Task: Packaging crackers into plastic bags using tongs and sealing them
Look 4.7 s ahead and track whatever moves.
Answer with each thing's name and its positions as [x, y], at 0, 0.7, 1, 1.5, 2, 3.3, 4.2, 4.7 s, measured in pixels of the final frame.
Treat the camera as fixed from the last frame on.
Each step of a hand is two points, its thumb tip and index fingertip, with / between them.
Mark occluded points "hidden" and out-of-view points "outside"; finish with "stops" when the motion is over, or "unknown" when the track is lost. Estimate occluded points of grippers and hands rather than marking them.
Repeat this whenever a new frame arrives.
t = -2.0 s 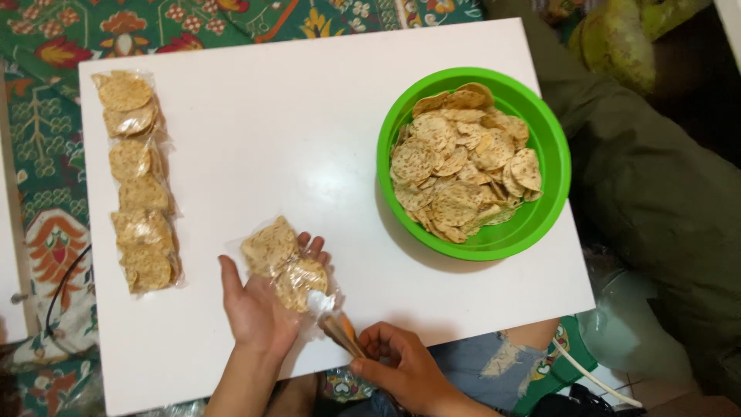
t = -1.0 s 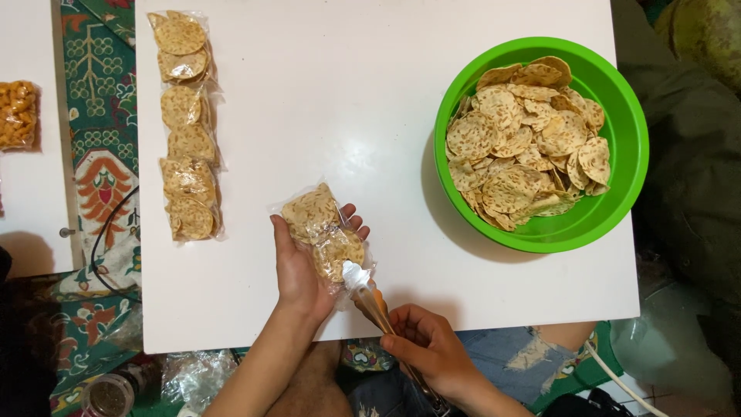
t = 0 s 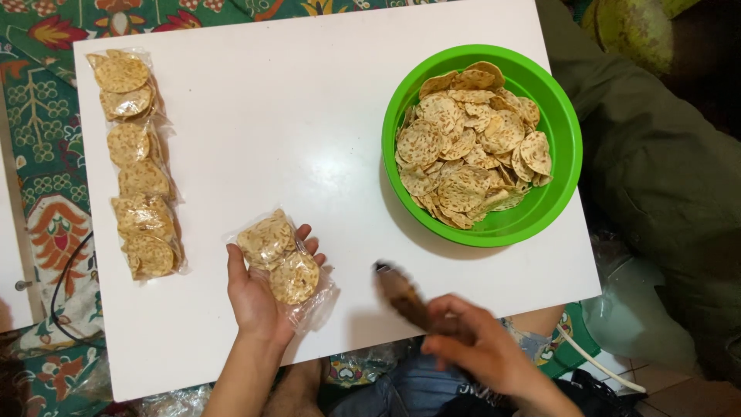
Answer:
metal tongs: [431, 322] [465, 294] [408, 339] [378, 348] [371, 346] [567, 172] [585, 237] [583, 229]
clear plastic bag of crackers: [284, 265] [299, 264] [291, 258] [293, 259] [294, 256] [298, 267] stops
left hand: [230, 244]/[288, 224] [260, 243]/[304, 227] [235, 241]/[295, 219] [236, 243]/[296, 215] [246, 239]/[289, 213] [263, 246]/[310, 230] stops
right hand: [427, 344]/[426, 320] [466, 305]/[462, 312] [404, 350]/[400, 346] [364, 338]/[361, 343] [356, 338]/[358, 344] [532, 161]/[533, 140] [543, 238]/[551, 203] [530, 229]/[542, 194]

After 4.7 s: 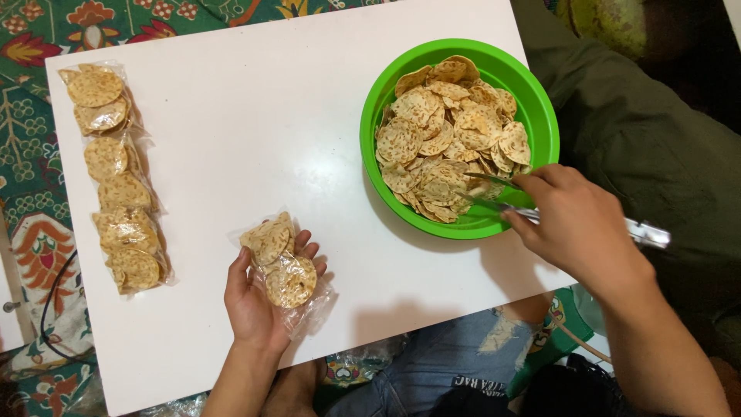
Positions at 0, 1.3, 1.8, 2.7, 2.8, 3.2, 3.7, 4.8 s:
metal tongs: [560, 214] [535, 210] [531, 192] [552, 183] [564, 183] [591, 213] [596, 204] [568, 187]
right hand: [509, 218]/[519, 183] [488, 209]/[496, 189] [480, 189]/[490, 164] [517, 183]/[530, 156] [527, 187]/[544, 155] [536, 206]/[552, 171] [540, 201]/[567, 159] [515, 182]/[541, 144]

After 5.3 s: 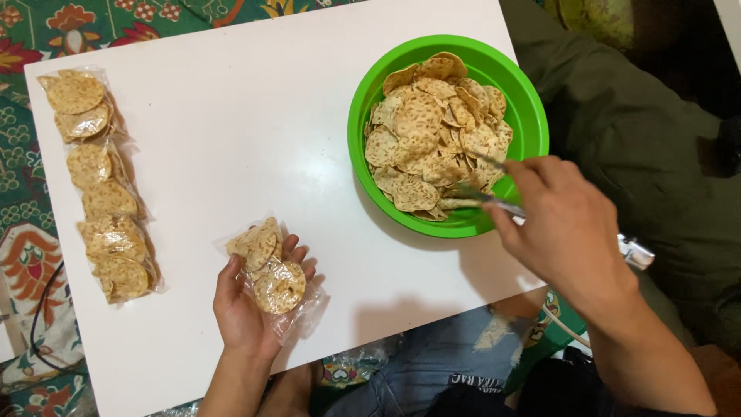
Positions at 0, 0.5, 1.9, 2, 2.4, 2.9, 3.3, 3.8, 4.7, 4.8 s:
metal tongs: [551, 217] [549, 157] [594, 168] [608, 178] [582, 179] [579, 173] [544, 133] [524, 111] [537, 143] [531, 145]
right hand: [489, 208]/[510, 161] [505, 153]/[540, 120] [538, 158]/[561, 131] [545, 171]/[570, 155] [538, 159]/[555, 161] [527, 170]/[546, 134] [505, 117]/[501, 99] [479, 98]/[480, 105] [497, 135]/[500, 114] [499, 146]/[507, 120]

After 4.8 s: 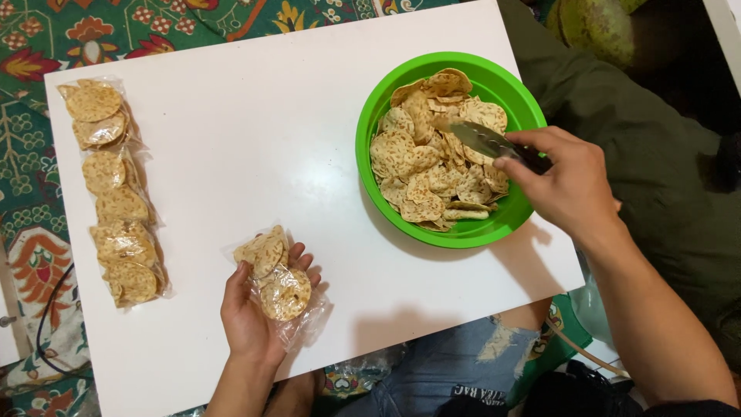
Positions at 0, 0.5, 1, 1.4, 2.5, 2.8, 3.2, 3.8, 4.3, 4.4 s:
metal tongs: [533, 160] [523, 191] [533, 179] [561, 178] [462, 306] [397, 381] [359, 380] [346, 379] [421, 346] [455, 313]
clear plastic bag of crackers: [279, 283] [275, 282] [275, 282] [274, 282] [256, 276] [246, 276] [254, 276] [262, 277] stops
speckled cracker: hidden hidden hidden hidden [390, 237] [324, 331] [279, 299] [276, 291] hidden hidden
left hand: [245, 265]/[285, 242] [241, 264]/[283, 242] [240, 263]/[280, 241] [238, 264]/[281, 243] [208, 268]/[257, 238] [175, 287]/[240, 236] [181, 285]/[225, 232] [203, 271]/[259, 233] stops
right hand: [501, 160]/[509, 135] [502, 194]/[499, 172] [511, 182]/[510, 160] [516, 183]/[543, 146] [455, 301]/[451, 286] [383, 374]/[381, 369] [337, 363]/[334, 362] [322, 361]/[316, 357] [412, 360]/[409, 334] [442, 327]/[441, 296]

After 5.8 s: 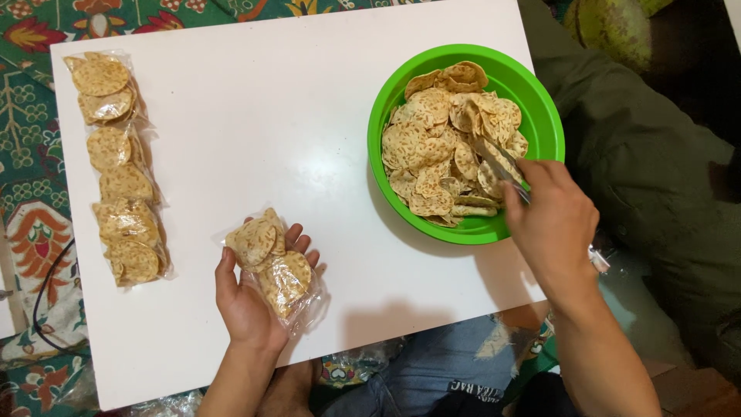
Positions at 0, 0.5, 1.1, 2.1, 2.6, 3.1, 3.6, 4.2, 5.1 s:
metal tongs: [536, 199] [466, 307] [371, 361] [370, 367] [378, 372] [352, 373] [363, 362] [360, 364] [359, 353]
clear plastic bag of crackers: [274, 266] [252, 263] [244, 267] [242, 267] [240, 261] [249, 267] [259, 268] [270, 261] [280, 262]
round speckled cracker: [465, 116] [386, 258] [297, 313] [298, 313] [305, 318] [282, 331] [295, 301] [288, 285] hidden
left hand: [227, 249]/[280, 223] [193, 258]/[253, 223] [186, 264]/[240, 223] [210, 254]/[243, 226] [189, 263]/[218, 222] [203, 261]/[219, 222] [214, 259]/[231, 219] [213, 259]/[247, 217] [283, 259]/[252, 219]
right hand: [507, 186]/[519, 163] [465, 319]/[455, 290] [365, 358]/[355, 341] [362, 364]/[350, 341] [369, 366]/[359, 351] [346, 376]/[339, 362] [351, 357]/[345, 341] [342, 348]/[339, 340] [342, 330]/[343, 325]

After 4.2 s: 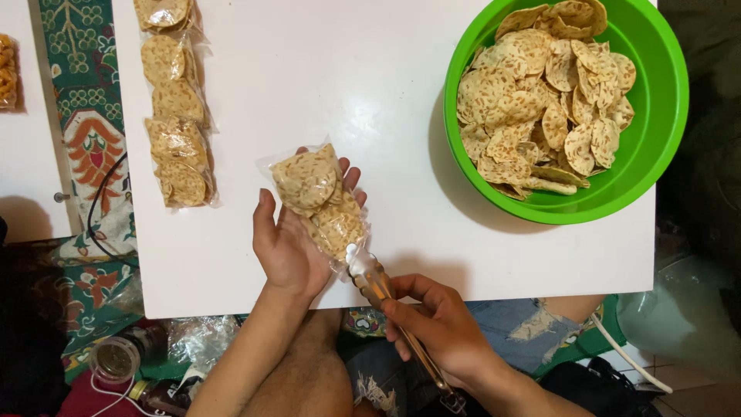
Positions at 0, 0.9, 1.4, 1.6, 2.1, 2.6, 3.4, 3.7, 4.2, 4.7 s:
metal tongs: [399, 324] [401, 313] [402, 303] [402, 307] [412, 305] [463, 311] [551, 291] [587, 291] [627, 253] [666, 182]
clear plastic bag of crackers: [322, 205] [332, 207] [334, 206] [332, 205] [339, 203] [332, 209] [346, 209] [348, 211] [349, 210] [337, 207]
left hand: [267, 193]/[303, 154] [337, 205]/[306, 157] [338, 202]/[314, 160] [337, 200]/[311, 158] [338, 201]/[335, 161] [317, 199]/[334, 167] [334, 195]/[359, 173] [336, 197]/[359, 173] [337, 198]/[349, 166] [323, 195]/[348, 171]
right hand: [384, 305]/[380, 296] [387, 288]/[387, 283] [390, 286]/[385, 279] [392, 293]/[390, 285] [403, 289]/[397, 286] [468, 316]/[454, 293] [560, 282]/[544, 239] [588, 263]/[557, 251] [590, 243]/[598, 218] [635, 165]/[658, 133]

